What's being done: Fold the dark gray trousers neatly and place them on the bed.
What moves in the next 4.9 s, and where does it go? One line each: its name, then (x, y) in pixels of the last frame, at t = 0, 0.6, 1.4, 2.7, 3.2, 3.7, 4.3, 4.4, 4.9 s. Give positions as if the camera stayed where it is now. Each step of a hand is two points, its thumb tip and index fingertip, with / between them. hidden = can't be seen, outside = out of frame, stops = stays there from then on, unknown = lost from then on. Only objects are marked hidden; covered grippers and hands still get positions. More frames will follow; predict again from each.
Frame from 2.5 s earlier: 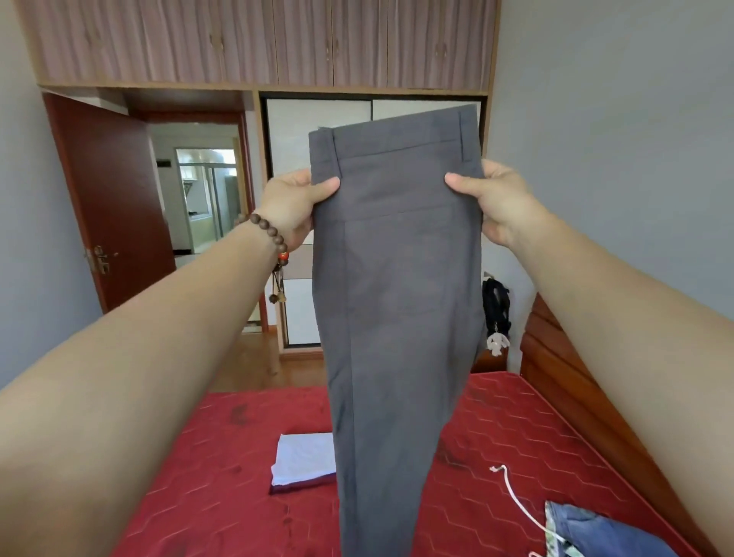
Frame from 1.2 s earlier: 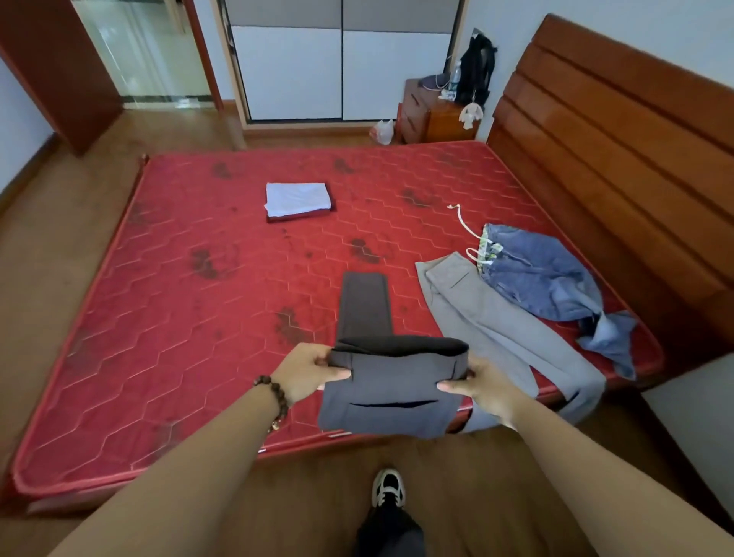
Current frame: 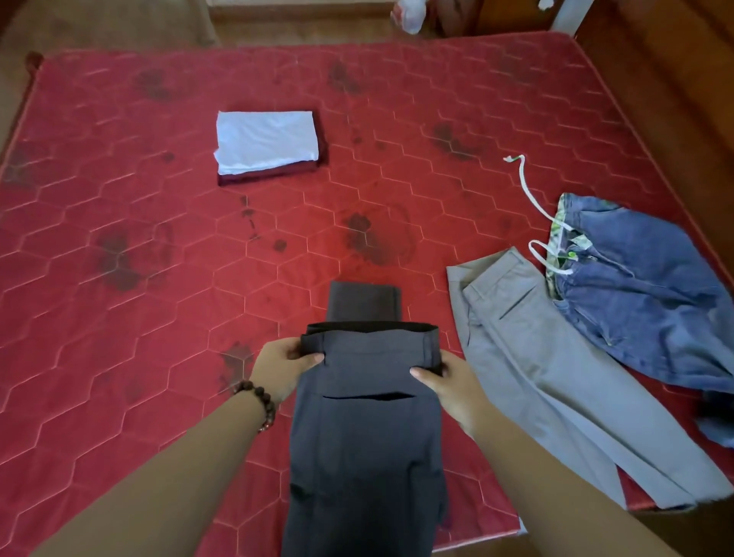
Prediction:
dark gray trousers: (367, 431) (361, 374) (369, 371) (375, 354) (372, 371) stops
left hand: (319, 359)/(322, 348) (335, 314)/(333, 313) (350, 313)/(352, 316) (334, 289)/(327, 275) (351, 360)/(348, 336) (354, 448)/(354, 411) (335, 477)/(335, 436) (346, 461)/(346, 422) (334, 391)/(339, 364)
right hand: (412, 369)/(411, 357) (386, 327)/(391, 326) (401, 333)/(401, 333) (405, 301)/(418, 303) (372, 367)/(386, 343) (359, 452)/(371, 421) (381, 464)/(394, 433) (367, 447)/(375, 417) (395, 394)/(398, 369)

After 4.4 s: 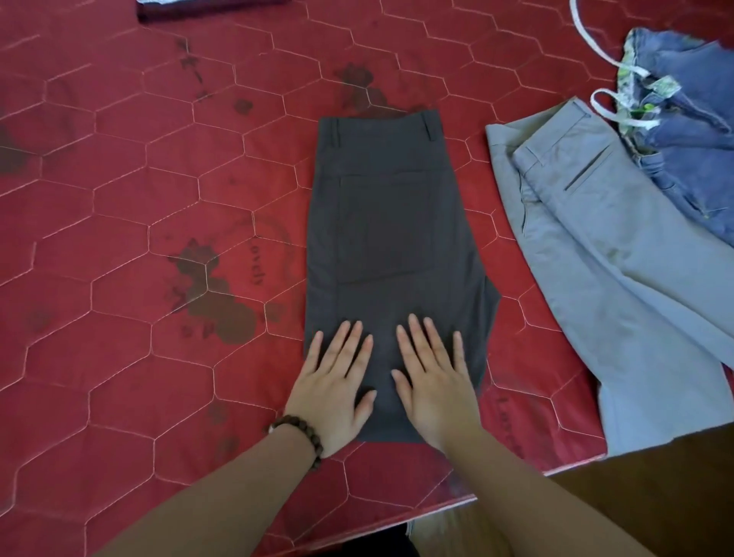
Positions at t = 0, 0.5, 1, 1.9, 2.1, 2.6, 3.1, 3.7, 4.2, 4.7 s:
dark gray trousers: (392, 279) (392, 279) (392, 279) (530, 88) outside (423, 289) (405, 253) (396, 268) stops
left hand: (370, 390)/(364, 340) (343, 299)/(346, 264) (343, 418)/(353, 368) unknown
right hand: (398, 370)/(404, 331) (429, 298)/(430, 266) (424, 441)/(425, 384) unknown

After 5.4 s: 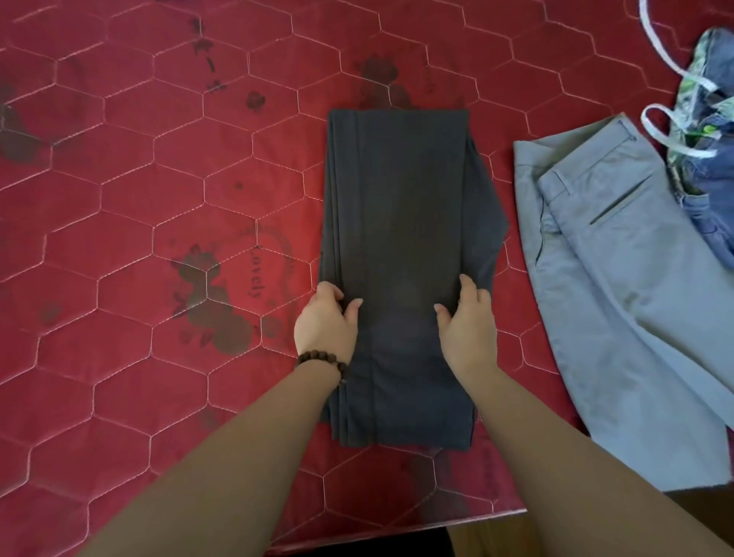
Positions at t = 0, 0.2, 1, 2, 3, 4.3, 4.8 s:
dark gray trousers: (404, 278) (403, 279) (401, 273) (401, 274) (402, 276) (405, 254) (408, 255)
left hand: (355, 297)/(339, 297) (352, 299)/(341, 308) (348, 319)/(343, 334) (349, 339)/(358, 352) (352, 163)/(337, 162) (387, 147)/(378, 113) (354, 118)/(347, 113)
right hand: (440, 301)/(463, 273) (445, 303)/(457, 299) (442, 341)/(456, 344) (449, 346)/(454, 354) (457, 172)/(450, 167) (408, 142)/(410, 113) (443, 123)/(452, 110)

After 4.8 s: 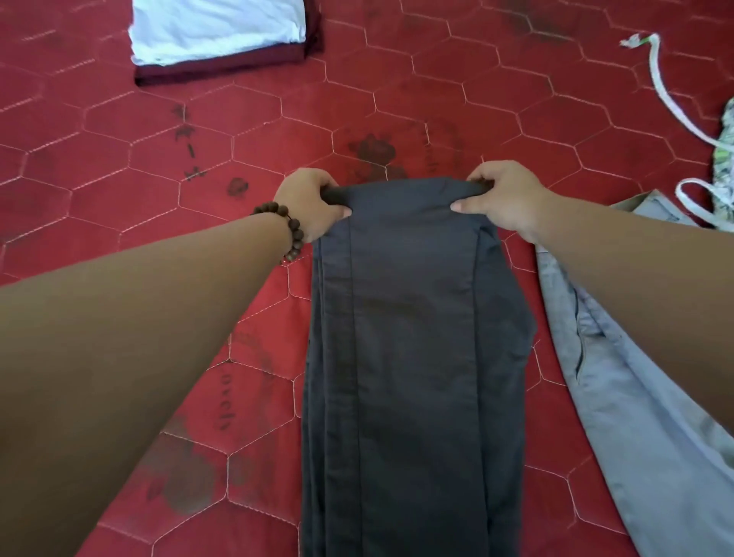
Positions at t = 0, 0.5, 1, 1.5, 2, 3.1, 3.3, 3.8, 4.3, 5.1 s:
dark gray trousers: (415, 368) (429, 468) (438, 551) (426, 526) (430, 539) (429, 531) (430, 531) (432, 531) (432, 531) (376, 531)
left hand: (346, 207)/(338, 201) (322, 266)/(308, 264) outside/(362, 506) outside (418, 555)/(407, 479) (342, 407)/(344, 394) (320, 400)/(343, 387) (393, 453)/(397, 400) (401, 456)/(380, 388) (303, 500)/(296, 454)
right hand: (449, 209)/(459, 195) (538, 261)/(543, 252) outside/(501, 493) outside (419, 547)/(414, 479) (398, 468)/(416, 402) (400, 476)/(418, 411) (378, 462)/(390, 404) (479, 441)/(508, 385) (391, 518)/(410, 452)

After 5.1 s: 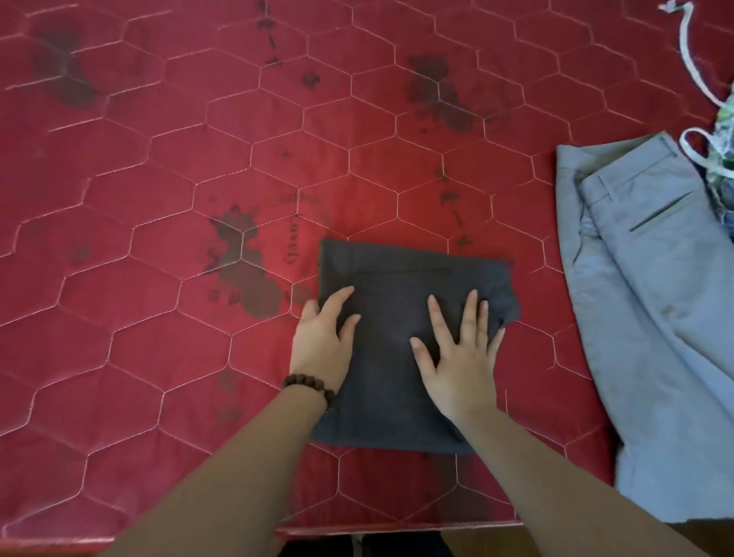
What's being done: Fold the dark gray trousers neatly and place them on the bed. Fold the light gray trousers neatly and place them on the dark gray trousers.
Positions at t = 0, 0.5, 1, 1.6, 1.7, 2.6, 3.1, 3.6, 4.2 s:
dark gray trousers: (404, 348) (279, 317) (266, 312) (266, 312) (266, 312) (266, 312) (266, 312) (266, 312) hidden
light gray trousers: (656, 322) (656, 322) (656, 322) (656, 322) (656, 322) (656, 322) (633, 306) outside hidden
left hand: (353, 313)/(350, 283) (253, 325)/(226, 286) (253, 336)/(224, 293) (439, 289)/(410, 228) (493, 295)/(465, 235) (577, 223)/(564, 188) (616, 189)/(599, 196) outside unknown
right hand: (416, 339)/(436, 297) (286, 322)/(301, 276) (293, 328)/(302, 283) (555, 308)/(573, 255) (582, 306)/(602, 254) (588, 239)/(610, 192) (664, 206)/(652, 219) outside unknown

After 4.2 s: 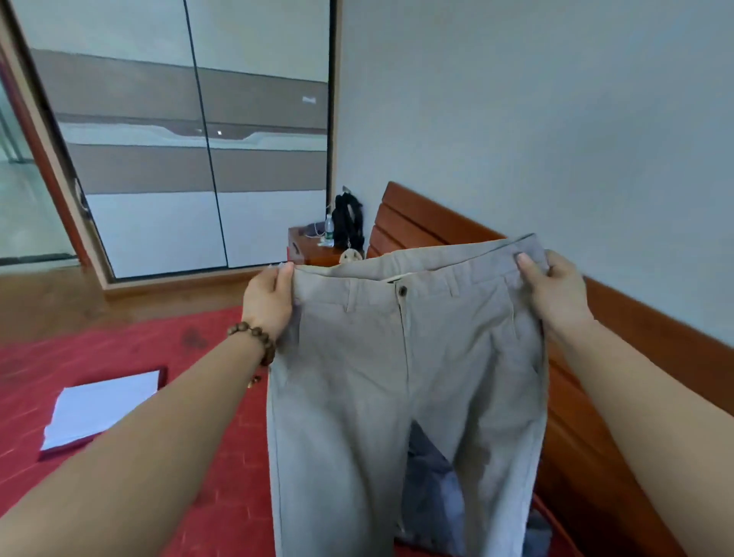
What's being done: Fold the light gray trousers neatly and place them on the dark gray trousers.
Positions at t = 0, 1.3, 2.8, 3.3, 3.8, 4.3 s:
light gray trousers: (407, 390) (398, 249) (286, 244) (241, 132) (235, 190) (263, 402)
left hand: (289, 262)/(295, 287) (412, 56)/(414, 77) (208, 173)/(220, 176) (168, 6)/(172, 14) (165, 158)/(170, 148) (197, 397)/(201, 385)
right hand: (519, 256)/(514, 267) (408, 67)/(384, 77) (328, 158)/(323, 156) (292, 15)/(295, 7) (289, 151)/(294, 144) (318, 357)/(314, 342)

